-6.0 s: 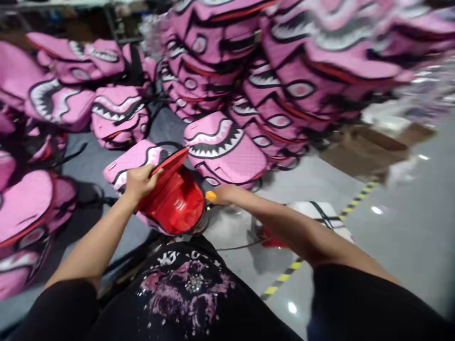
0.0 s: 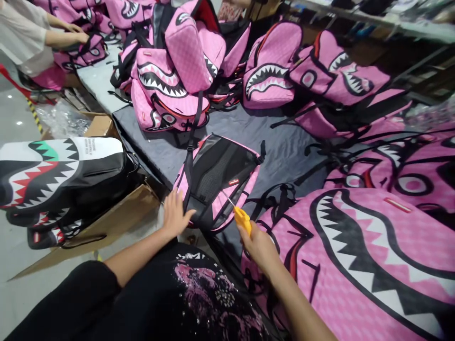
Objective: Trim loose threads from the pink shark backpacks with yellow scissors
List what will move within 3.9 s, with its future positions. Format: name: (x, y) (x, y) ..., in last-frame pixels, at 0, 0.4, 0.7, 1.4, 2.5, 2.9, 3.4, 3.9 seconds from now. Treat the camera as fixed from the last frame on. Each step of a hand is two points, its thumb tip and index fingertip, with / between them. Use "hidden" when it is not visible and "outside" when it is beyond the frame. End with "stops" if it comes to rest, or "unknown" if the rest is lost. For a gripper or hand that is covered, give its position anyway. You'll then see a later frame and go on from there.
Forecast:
yellow tool with thin metal tip: (242, 220) (234, 170) (239, 171) (258, 191) (225, 228) (222, 219) (233, 231) (216, 256)
pink shark backpack: (217, 180) (212, 180) (209, 188) (212, 166) (222, 172) (222, 172) (223, 175) (224, 178)
left hand: (191, 209)/(182, 191) (186, 191)/(187, 183) (186, 175)/(192, 181) (208, 196)/(211, 177) (188, 170)/(191, 175) (192, 171)/(198, 175) (191, 170)/(205, 175) (195, 172)/(207, 176)
right hand: (239, 224)/(240, 224) (230, 181)/(237, 182) (229, 183)/(233, 189) (255, 199)/(260, 204) (229, 239)/(232, 237) (221, 228)/(226, 225) (228, 234)/(232, 235) (217, 263)/(219, 262)

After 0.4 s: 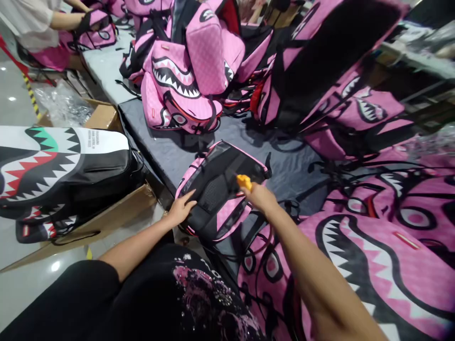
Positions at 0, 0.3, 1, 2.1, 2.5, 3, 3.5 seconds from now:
yellow tool with thin metal tip: (245, 183) (251, 185) (268, 208) (227, 239) (224, 229) (234, 243) (215, 267)
pink shark backpack: (220, 189) (214, 197) (221, 175) (231, 183) (230, 181) (231, 185) (232, 189)
left hand: (193, 198)/(193, 189) (192, 180)/(197, 187) (213, 205)/(218, 185) (196, 176)/(198, 181) (199, 177)/(205, 181) (200, 176)/(212, 182) (203, 179)/(214, 184)
right hand: (240, 193)/(245, 195) (239, 196)/(242, 202) (264, 216)/(268, 221) (230, 251)/(233, 249) (223, 238)/(227, 236) (230, 246)/(233, 248) (216, 276)/(218, 274)

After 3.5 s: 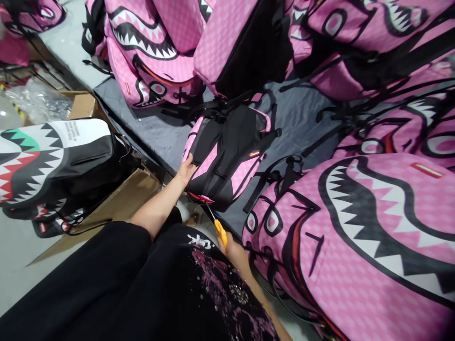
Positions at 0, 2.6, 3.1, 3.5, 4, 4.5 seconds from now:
yellow tool with thin metal tip: (220, 232) hidden hidden hidden (239, 190) (243, 176)
pink shark backpack: (226, 154) (265, 151) (239, 138) (238, 132) (238, 138) (251, 137)
left hand: (194, 150)/(207, 154) (259, 166)/(256, 170) (253, 114)/(254, 119) (253, 109)/(245, 117) (262, 111)/(255, 120) (271, 106)/(266, 114)

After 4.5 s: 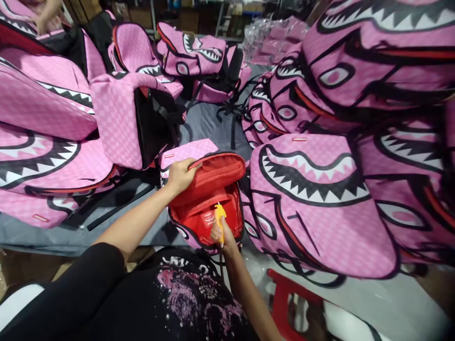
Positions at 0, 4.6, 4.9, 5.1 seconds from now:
yellow tool with thin metal tip: (220, 217) (257, 263) (268, 256) (258, 251)
pink shark backpack: (205, 194) (412, 206) stops
pink shark backpack: (135, 118) (136, 129) (151, 118) (165, 134)
left hand: (199, 166)/(199, 169) (146, 145)/(118, 141) (125, 87)/(120, 86) (184, 154)/(160, 118)
right hand: (223, 211)/(215, 223) (260, 281)/(250, 278) (266, 269)/(258, 265) (257, 258)/(249, 255)

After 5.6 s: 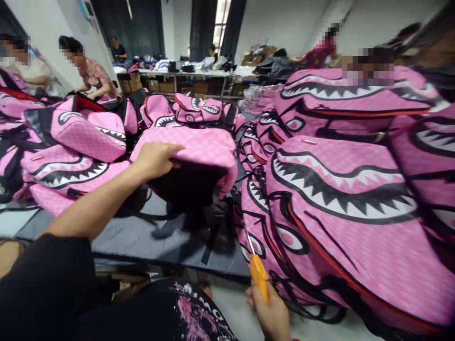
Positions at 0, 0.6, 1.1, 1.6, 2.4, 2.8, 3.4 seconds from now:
yellow tool with thin metal tip: (259, 275) (251, 263) (200, 182) (178, 208) (218, 205) (237, 256) (233, 280)
pink shark backpack: (188, 169) (191, 208) (182, 207) (175, 211) (176, 211) (183, 217) (183, 217)
left hand: (175, 163)/(181, 148) (175, 225)/(163, 205) (156, 221)/(164, 224) (139, 223)/(150, 231) (200, 257)/(196, 231) (180, 232)/(188, 234) (172, 230)/(167, 222)
right hand: (253, 283)/(250, 283) (240, 262)/(247, 253) (196, 190)/(204, 193) (176, 213)/(185, 217) (219, 209)/(228, 210) (235, 244)/(242, 250) (237, 290)/(243, 290)

